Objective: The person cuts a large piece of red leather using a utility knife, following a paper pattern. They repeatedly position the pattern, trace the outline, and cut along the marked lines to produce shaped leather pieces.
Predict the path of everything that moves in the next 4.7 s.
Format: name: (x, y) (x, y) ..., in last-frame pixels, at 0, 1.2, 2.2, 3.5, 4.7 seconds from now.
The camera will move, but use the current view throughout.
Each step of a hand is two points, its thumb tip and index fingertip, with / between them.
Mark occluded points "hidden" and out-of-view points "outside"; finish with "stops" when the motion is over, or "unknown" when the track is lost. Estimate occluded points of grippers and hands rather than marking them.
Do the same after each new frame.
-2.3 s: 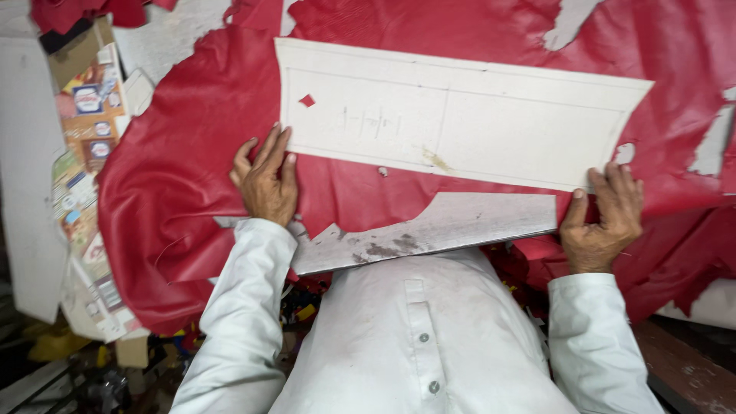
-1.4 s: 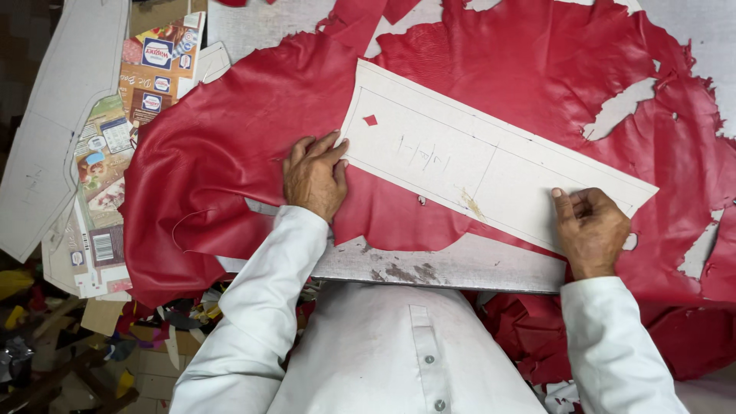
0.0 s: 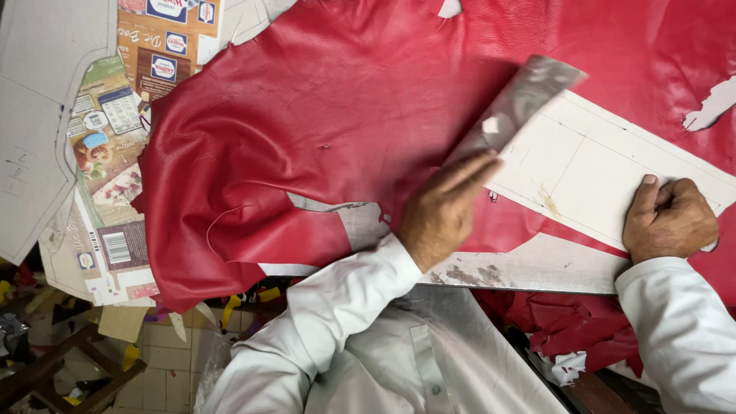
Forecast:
long white paper pattern with diamond hole: (581, 161) (551, 160) (536, 146) (504, 153) (565, 161)
large red leather hide: (391, 127) (391, 127) (363, 112) (334, 120) (517, 49)
right hand: (656, 186)/(654, 207) (636, 181)/(643, 210) (452, 34)/outside outside (632, 262)/(680, 243)

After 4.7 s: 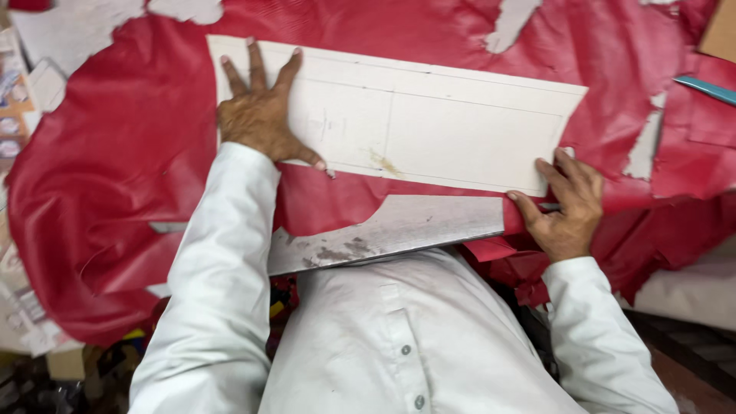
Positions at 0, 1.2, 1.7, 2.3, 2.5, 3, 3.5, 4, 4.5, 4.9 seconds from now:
long white paper pattern with diamond hole: (397, 118) (387, 120) (394, 118) (387, 121) (401, 120) (403, 116) (398, 115) (392, 110) (389, 115) (379, 110)
teal utility knife: (705, 89) (705, 89) (705, 89) (705, 89) hidden hidden hidden hidden (665, 85) (475, 96)
left hand: (318, 178)/(291, 51) (333, 181)/(302, 58) (285, 172)/(280, 57) (291, 176)/(280, 61) (287, 171)/(277, 59) (302, 164)/(278, 58) (335, 166)/(282, 49) (334, 164)/(285, 48) (335, 164)/(280, 51) (336, 161)/(277, 56)
right hand: (509, 195)/(543, 164) (523, 194)/(550, 164) (513, 189)/(536, 164) (516, 193)/(538, 169) (512, 193)/(531, 173) (513, 191)/(532, 173) (618, 122)/(636, 100) (665, 86)/(670, 60) (661, 91)/(682, 85) (458, 96)/(464, 78)

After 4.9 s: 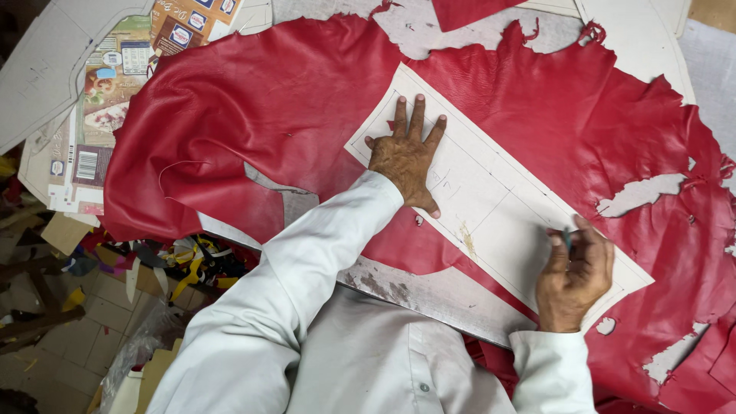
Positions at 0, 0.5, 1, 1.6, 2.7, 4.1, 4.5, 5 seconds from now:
long white paper pattern with diamond hole: (495, 205) (466, 210) (472, 204) (476, 181) (490, 215) (528, 232) (493, 215) (487, 205)
teal utility knife: (566, 239) (402, 126) (409, 100) (443, 24) (350, 164) (594, 394) (615, 303) (613, 301)
left hand: (432, 219)/(441, 115) (438, 219)/(428, 147) (438, 227)/(432, 154) (433, 217)/(434, 142) (358, 147)/(444, 151) (487, 259)/(523, 239) (598, 296)/(633, 292) (587, 290)/(629, 287)
right hand: (568, 237)/(582, 228) (420, 148)/(394, 131) (374, 148)/(348, 136) (430, 79)/(398, 75) (354, 177)/(347, 156) (625, 373)/(640, 369) (622, 306)/(649, 303) (627, 304)/(643, 300)

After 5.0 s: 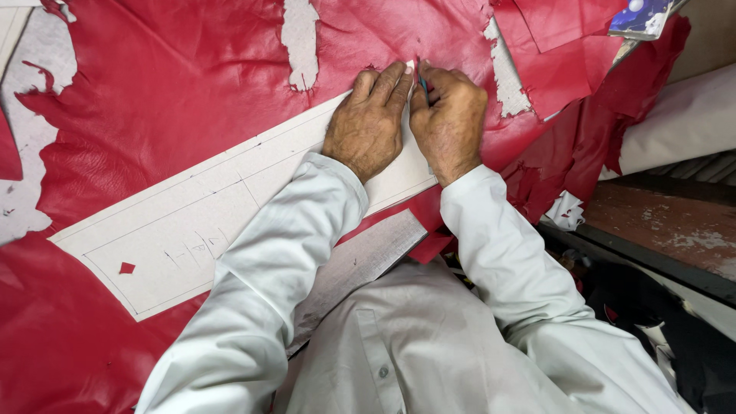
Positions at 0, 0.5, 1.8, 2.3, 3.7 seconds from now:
long white paper pattern with diamond hole: (241, 198) (243, 201) (287, 190) (276, 188) (271, 193)
teal utility knife: (422, 86) (427, 131) (486, 150) (89, 218) (432, 56)
left hand: (393, 115)/(404, 71) (396, 116)/(407, 68) (270, 189)/(266, 168) (158, 234)/(93, 228) (164, 239)/(88, 240)
right hand: (419, 86)/(422, 66) (423, 126)/(421, 107) (475, 164)/(468, 142) (115, 210)/(85, 213) (386, 73)/(364, 73)

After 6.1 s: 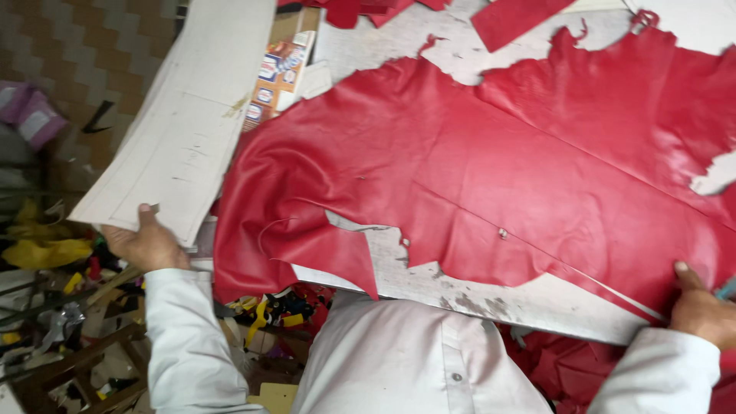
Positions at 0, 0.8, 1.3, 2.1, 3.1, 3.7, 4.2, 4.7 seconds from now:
large red leather hide: (460, 161) (422, 152) (414, 152) (603, 113) (642, 123) (622, 104) (599, 119) (584, 114)
teal utility knife: (725, 290) outside outside (595, 188) outside outside outside (656, 277)
cut red leather panel: (546, 207) (613, 223) (650, 186) (511, 72) hidden hidden hidden hidden
left hand: (143, 204)/(104, 192) (463, 221)/(463, 190) (465, 206)/(462, 200) (510, 60)/(512, 49) (542, 98)/(532, 78) (515, 36)/(481, 27) (607, 304)/(607, 280) (581, 286)/(583, 285)
right hand: (689, 256)/outside outside (691, 221)/(724, 220) (581, 169)/(600, 182) outside outside outside (649, 293)/(657, 268)

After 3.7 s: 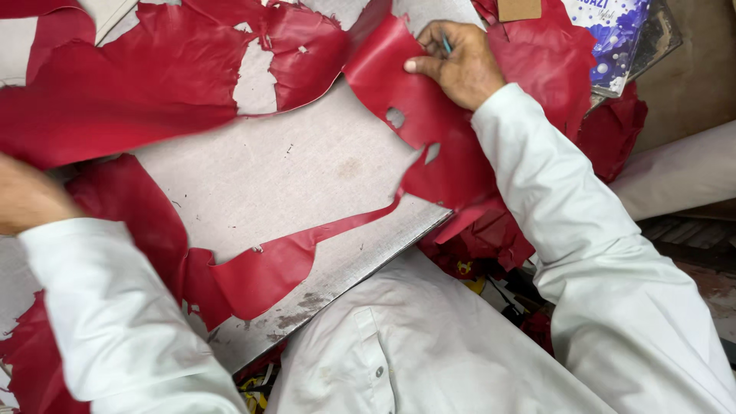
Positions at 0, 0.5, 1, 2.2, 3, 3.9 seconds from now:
large red leather hide: (195, 80) (181, 114) (179, 114) (183, 93) (180, 137) (185, 189)
teal utility knife: (445, 46) (393, 106) (368, 173) (546, 262) (579, 272) (393, 120)
left hand: (43, 108)/(7, 125) (362, 221)/(346, 204) (338, 224)/(336, 223) (180, 142)/(130, 116) (331, 202)/(318, 147) (107, 219)/(20, 194)
right hand: (398, 59)/(416, 43) (395, 116)/(383, 95) (377, 187)/(360, 167) (578, 206)/(581, 203) (625, 206)/(616, 193) (347, 122)/(372, 104)

